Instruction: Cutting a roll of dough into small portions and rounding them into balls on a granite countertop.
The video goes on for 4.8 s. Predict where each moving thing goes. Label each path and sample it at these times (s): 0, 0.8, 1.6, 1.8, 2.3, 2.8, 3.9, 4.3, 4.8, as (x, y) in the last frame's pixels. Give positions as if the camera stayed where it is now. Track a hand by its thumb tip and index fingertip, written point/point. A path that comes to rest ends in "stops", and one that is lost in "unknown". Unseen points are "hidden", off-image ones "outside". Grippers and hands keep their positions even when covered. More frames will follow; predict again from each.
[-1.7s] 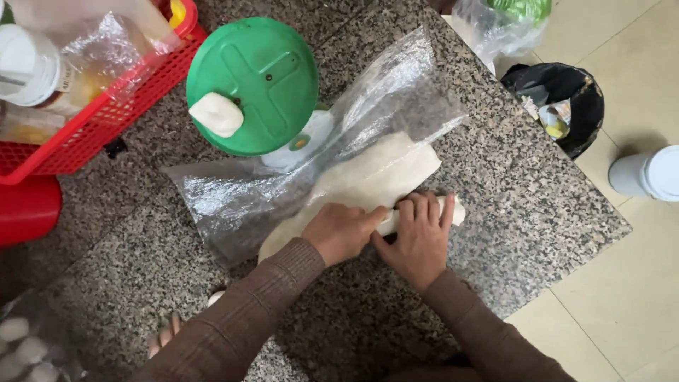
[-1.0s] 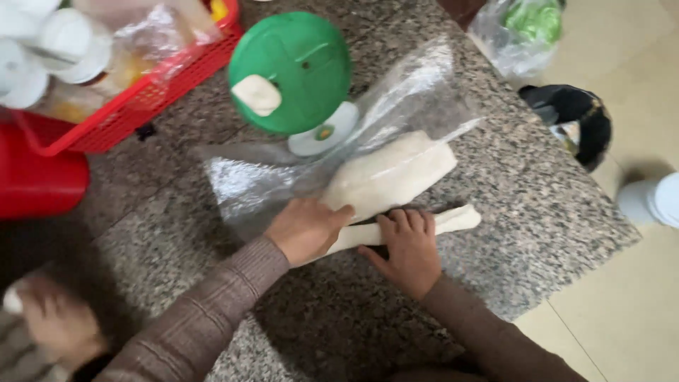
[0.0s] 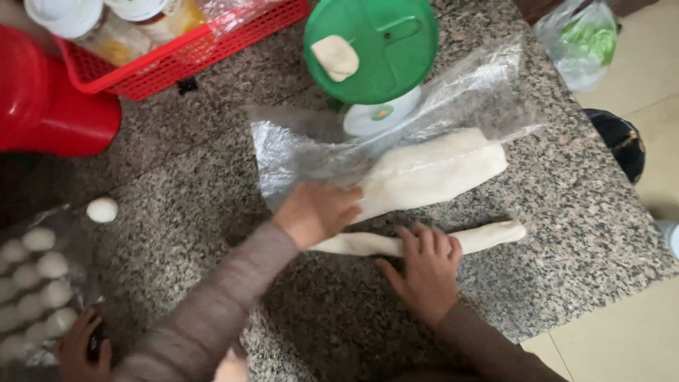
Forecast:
white plastic dough scraper: hidden (327, 233) (387, 367) (372, 333) (305, 204) (300, 256) (334, 277) (305, 279) (280, 290)
long dough roll: (416, 244) (415, 252) (462, 274) (487, 286) stops
clear plastic sheet: (395, 140) (395, 140) (395, 140) (395, 140) (406, 131) (406, 163) (432, 175) (412, 177) (415, 180)
left hand: (363, 211)/(363, 199) (338, 243)/(330, 242) (416, 351)/(395, 341) (378, 308)/(371, 297) (303, 183)/(297, 185) (286, 244)/(280, 246) (331, 265)/(307, 224) (295, 267)/(292, 261) (258, 289)/(259, 280)
right hand: (377, 261)/(397, 232) (394, 290)/(391, 258) (516, 296)/(510, 263) (550, 270)/(537, 207) (524, 99)/(536, 105) (540, 139)/(550, 149) (617, 142)/(614, 104) (566, 134)/(559, 151) (554, 139)/(560, 122)

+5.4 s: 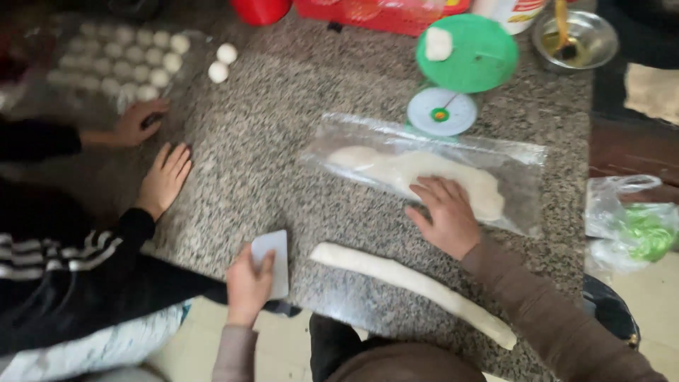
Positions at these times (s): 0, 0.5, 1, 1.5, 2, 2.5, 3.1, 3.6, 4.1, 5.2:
white plastic dough scraper: (269, 265) (307, 247) (342, 255) (339, 264) (309, 264) (324, 270) (358, 239) (311, 280) (309, 275) (297, 267)
long dough roll: (418, 283) (403, 276) (416, 281) (411, 283) (417, 288) stops
small dough piece: (438, 44) (438, 44) (438, 44) (438, 44) (438, 44) (427, 44) (359, 211) (326, 249) (406, 80) (433, 49)
small dough piece: hidden hidden (322, 251) (322, 251) (375, 161) (414, 123) (466, 71) (466, 71) (466, 71) (346, 232)
left hand: (274, 250)/(265, 251) (310, 266)/(304, 248) (339, 281)/(337, 268) (330, 286)/(334, 257) (307, 290)/(300, 272) (320, 287)/(313, 270) (352, 254)/(350, 239) (300, 299)/(302, 285) (301, 295)/(300, 276) (288, 277)/(297, 268)
right hand: (404, 213)/(406, 188) (342, 275)/(342, 246) (350, 267)/(351, 261) (343, 265)/(342, 252) (363, 174)/(373, 152) (428, 49)/(445, 42) (361, 205)/(352, 204) (328, 257)/(326, 234) (403, 94)/(413, 53) (340, 234)/(343, 220)

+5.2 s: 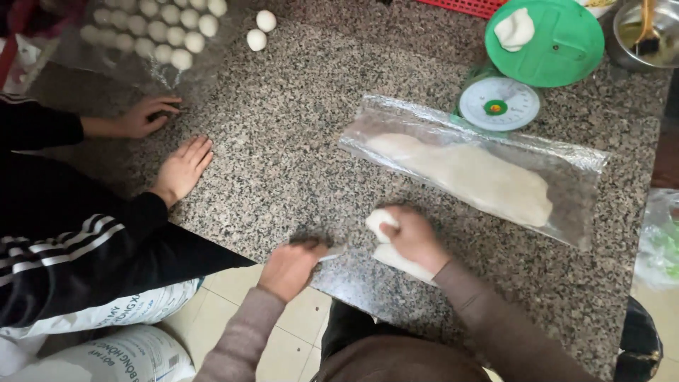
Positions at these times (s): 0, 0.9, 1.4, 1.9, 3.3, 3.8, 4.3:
white plastic dough scraper: (330, 255) (321, 280) (408, 292) (377, 261) (385, 222) (351, 262) (347, 262)
long dough roll: (446, 284) (446, 284) (472, 303) (446, 282) (441, 275) (447, 276) (447, 276)
small dough piece: (381, 223) (246, 63) stops
left hand: (321, 263)/(330, 256) (319, 281)/(310, 285) (404, 306)/(410, 269) (369, 271)/(373, 249) (385, 252)/(385, 234) (346, 290)/(342, 268) (342, 286)/(339, 265)
right hand: (379, 226)/(382, 211) (364, 233)/(375, 207) (467, 322)/(492, 292) (448, 300)/(454, 268) (378, 263)/(377, 241) (353, 234)/(354, 219) (504, 29)/(532, 31)

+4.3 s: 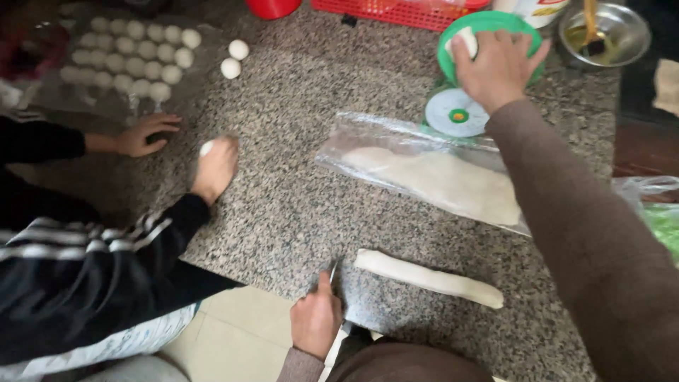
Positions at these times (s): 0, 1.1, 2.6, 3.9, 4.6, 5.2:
white plastic dough scraper: (333, 273) (334, 272) (381, 265) (359, 277) (396, 264) (355, 284)
long dough roll: (430, 279) (430, 279) (439, 283) stops
small dough piece: (463, 44) (355, 236) hidden hidden hidden hidden
small dough piece: hidden (497, 60) (497, 60) (497, 60) (481, 125) (379, 251)
small dough piece: hidden hidden (366, 259) (407, 132) (454, 55) (454, 55)
left hand: (329, 297)/(326, 277) (316, 287)/(327, 272) (375, 284)/(374, 261) (351, 300)/(350, 277) (378, 273)/(396, 259) (342, 293)/(347, 288)
right hand: (455, 43)/(482, 43) (355, 238)/(352, 226) (392, 279)/(390, 262) (397, 145)/(404, 124) (479, 121)/(480, 107) (377, 252)/(376, 238)

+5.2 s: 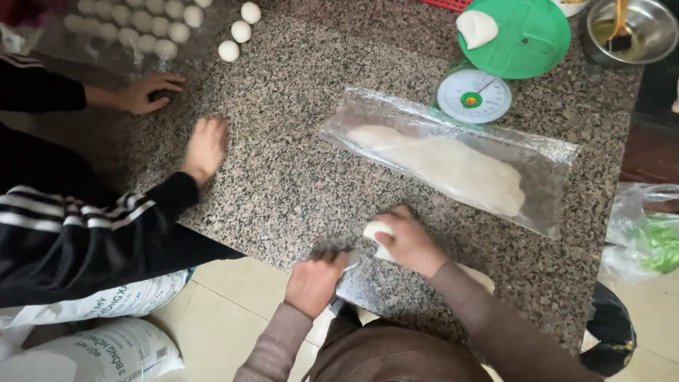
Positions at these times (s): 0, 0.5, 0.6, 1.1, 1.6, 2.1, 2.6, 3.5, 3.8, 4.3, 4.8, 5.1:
white plastic dough scraper: (350, 261) (345, 263) (346, 263) (385, 263) (417, 273) (319, 219) (350, 220) (353, 260) (348, 248) (349, 245) (381, 231) (356, 239)
long dough roll: (437, 267) (437, 267) (437, 267) (413, 261) (441, 272) (386, 245) (392, 242) (408, 243) stops
small dough piece: (378, 231) (341, 146) (324, 131) (280, 156) stops
small dough piece: (476, 29) (476, 29) (476, 29) (476, 29) (476, 29) (476, 29) (476, 29) (476, 29) (476, 29) (470, 28) (456, 88) (400, 169)
small dough piece: hidden hidden hidden hidden hidden hidden hidden (352, 226) (365, 202) (412, 168) (466, 129) (466, 129)
left hand: (336, 268)/(342, 264) (326, 270)/(333, 269) (327, 269)/(333, 267) (386, 274)/(383, 261) (404, 288)/(410, 271) (319, 236)/(316, 219) (346, 244)/(345, 223) (345, 277)/(349, 256) (338, 272)/(338, 248) (340, 264)/(341, 242) (368, 237)/(379, 225) (340, 245)/(355, 237)
right hand: (375, 230)/(376, 217) (328, 150)/(331, 127) (308, 137)/(318, 109) (412, 270)/(432, 235) (430, 284)/(445, 271) (388, 257)/(400, 225) (371, 246)/(375, 231) (356, 244)/(360, 216) (357, 206)/(360, 191) (462, 33)/(485, 23) (456, 88)/(470, 57) (404, 164)/(398, 157)

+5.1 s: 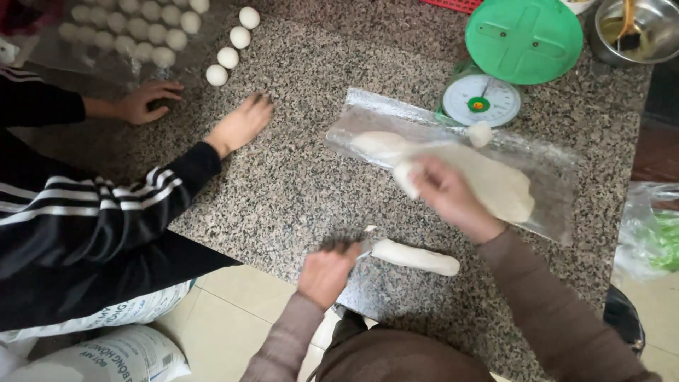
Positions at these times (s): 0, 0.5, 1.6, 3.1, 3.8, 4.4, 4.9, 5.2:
white plastic dough scraper: (364, 249) (337, 273) (339, 265) (352, 240) (384, 242) (359, 280) (358, 265) (357, 264)
long dough roll: (416, 258) (416, 258) (416, 258) (383, 254) (397, 255) (414, 264) stops
small dough piece: (407, 177) (337, 218) (284, 185) stops
small dough piece: (480, 134) (480, 134) (502, 135) (538, 62) (538, 62) (538, 62) (542, 67) (544, 70)
small dough piece: hidden hidden hidden hidden (362, 238) (363, 237) (481, 51) (508, 34)
left hand: (347, 256)/(362, 247) (324, 286)/(328, 271) (322, 284)/(327, 274) (355, 257)/(350, 241) (383, 268)/(380, 248) (348, 307)/(350, 282) (349, 290)/(348, 266) (350, 289)/(348, 266)
right hand: (413, 174)/(406, 166) (330, 232)/(331, 210) (498, 131)/(507, 131) (373, 264)/(379, 235) (384, 257)/(385, 252) (359, 252)/(361, 224) (468, 68)/(490, 40) (536, 79)/(549, 49)

